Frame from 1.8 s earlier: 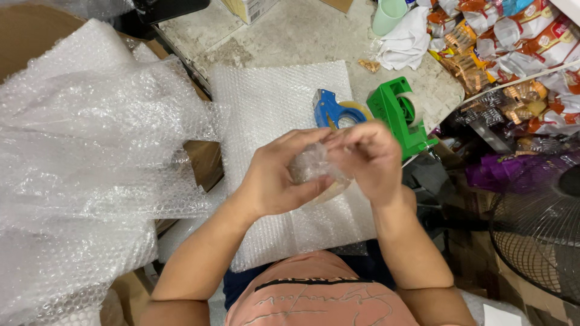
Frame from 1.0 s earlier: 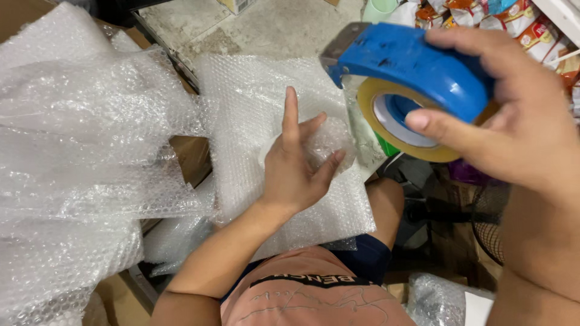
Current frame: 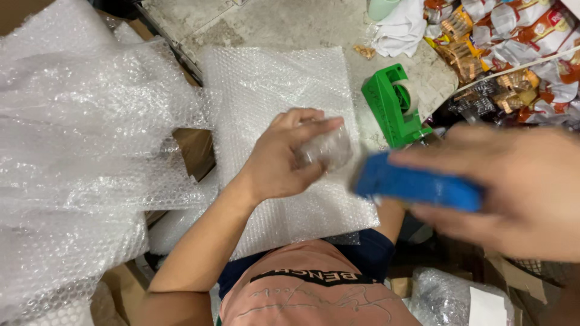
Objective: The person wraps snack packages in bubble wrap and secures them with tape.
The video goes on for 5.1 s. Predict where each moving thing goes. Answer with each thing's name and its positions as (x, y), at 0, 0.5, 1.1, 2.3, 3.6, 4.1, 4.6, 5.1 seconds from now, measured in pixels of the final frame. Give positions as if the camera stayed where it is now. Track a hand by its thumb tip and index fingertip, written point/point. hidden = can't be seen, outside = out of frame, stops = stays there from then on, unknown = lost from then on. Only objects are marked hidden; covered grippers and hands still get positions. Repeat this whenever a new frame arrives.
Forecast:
bubble-wrapped snack jar: (323, 147) (315, 128) (300, 124) (301, 184) (306, 166) stops
blue tape dispenser: (417, 184) (402, 170) (354, 107) (314, 108) stops
white paper label: hidden hidden hidden hidden (397, 192) (307, 178) stops
left hand: (324, 160)/(334, 116) (326, 136)/(243, 71) (300, 132)/(285, 79) (270, 250)/(299, 187) (355, 167)/(346, 151) (298, 137)/(292, 133) (313, 156)/(307, 146) (310, 165)/(303, 137)
right hand: (425, 215)/(401, 166) (407, 206)/(400, 138) (357, 142)/(344, 114) (348, 162)/(329, 147) (412, 168)/(419, 135) (316, 153)/(313, 143) (380, 139)/(383, 134) (422, 123)/(425, 125)

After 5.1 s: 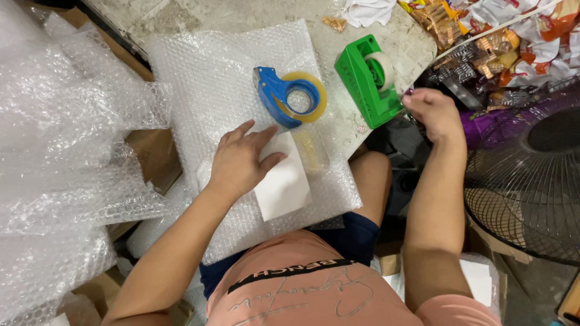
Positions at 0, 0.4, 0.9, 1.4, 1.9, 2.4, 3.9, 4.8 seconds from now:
bubble-wrapped snack jar: (272, 166) (269, 162) (289, 154) (276, 163) outside outside hidden hidden
blue tape dispenser: (290, 97) (290, 97) (290, 97) (290, 97) (290, 97) (290, 97) (320, 82) (415, 66)
white paper label: (281, 177) (274, 169) (286, 154) (278, 155) outside outside hidden hidden
left hand: (282, 158)/(273, 129) (264, 208)/(278, 162) (266, 197)/(289, 176) (261, 199)/(275, 180) outside outside (266, 119)/(257, 103) (271, 97)/(257, 82)
right hand: (403, 102)/(407, 103) (413, 122)/(418, 125) (342, 155)/(340, 152) (311, 183)/(322, 181) (170, 213)/(151, 156) outside (332, 105)/(336, 90) (309, 86)/(323, 64)

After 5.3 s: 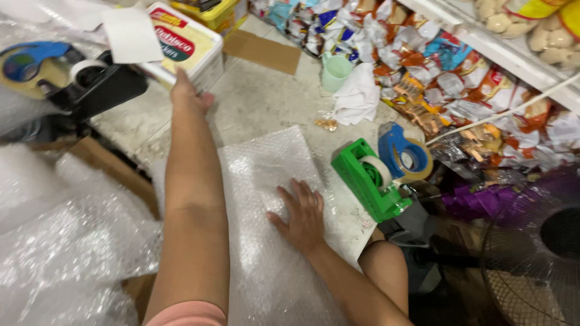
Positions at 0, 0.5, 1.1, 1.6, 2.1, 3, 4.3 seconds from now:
Rebisco crackers tub: (179, 47) (210, 82) (248, 279) (254, 263) (254, 253) (253, 270) (253, 270)
white paper slip: (132, 36) (176, 35) (119, 220) (119, 220) (164, 175) (241, 281) (120, 324)
white paper label: hidden hidden hidden hidden hidden (317, 303) (383, 241)
left hand: (179, 62)/(189, 78) (178, 103)/(173, 111) (197, 223)/(188, 236) (205, 216)/(188, 215) (142, 174)/(142, 159) (258, 274)/(248, 252) outside/(94, 324)
right hand: (269, 214)/(281, 187) (267, 213)/(281, 187) (297, 246)/(292, 212) (299, 238)/(295, 208) (301, 235)/(298, 207) (335, 274)/(335, 237) (396, 227)/(396, 221)

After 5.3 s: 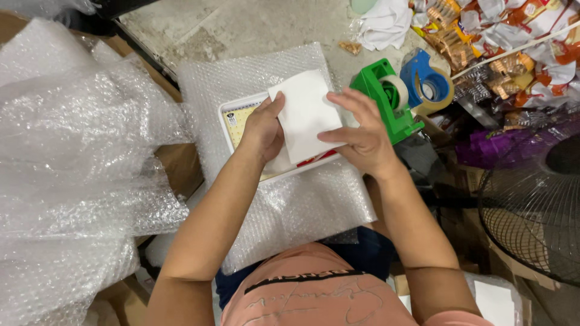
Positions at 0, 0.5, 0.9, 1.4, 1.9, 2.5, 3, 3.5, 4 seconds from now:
white paper label: (306, 116) (440, 149) (401, 185) (399, 207) stops
clear bubble wrap sheet: (91, 145) (91, 145) (91, 145) (91, 145) (70, 171) (167, 130) (284, 72) (267, 105) (262, 59)
left hand: (279, 95)/(292, 94) (290, 102)/(297, 106) (297, 103)/(301, 107) (256, 112)/(254, 105) (59, 165)/(70, 160) (256, 250)/(252, 245) (159, 134)/(140, 121) (113, 99)/outside (115, 63)/(63, 28)
right hand: (334, 142)/(325, 135) (436, 158)/(436, 148) (402, 203)/(390, 179) (374, 171)/(370, 151) (303, 156)/(293, 141) (258, 99)/(221, 109) (316, 105)/(301, 102) (398, 22)/outside (383, 60)/(382, 14)

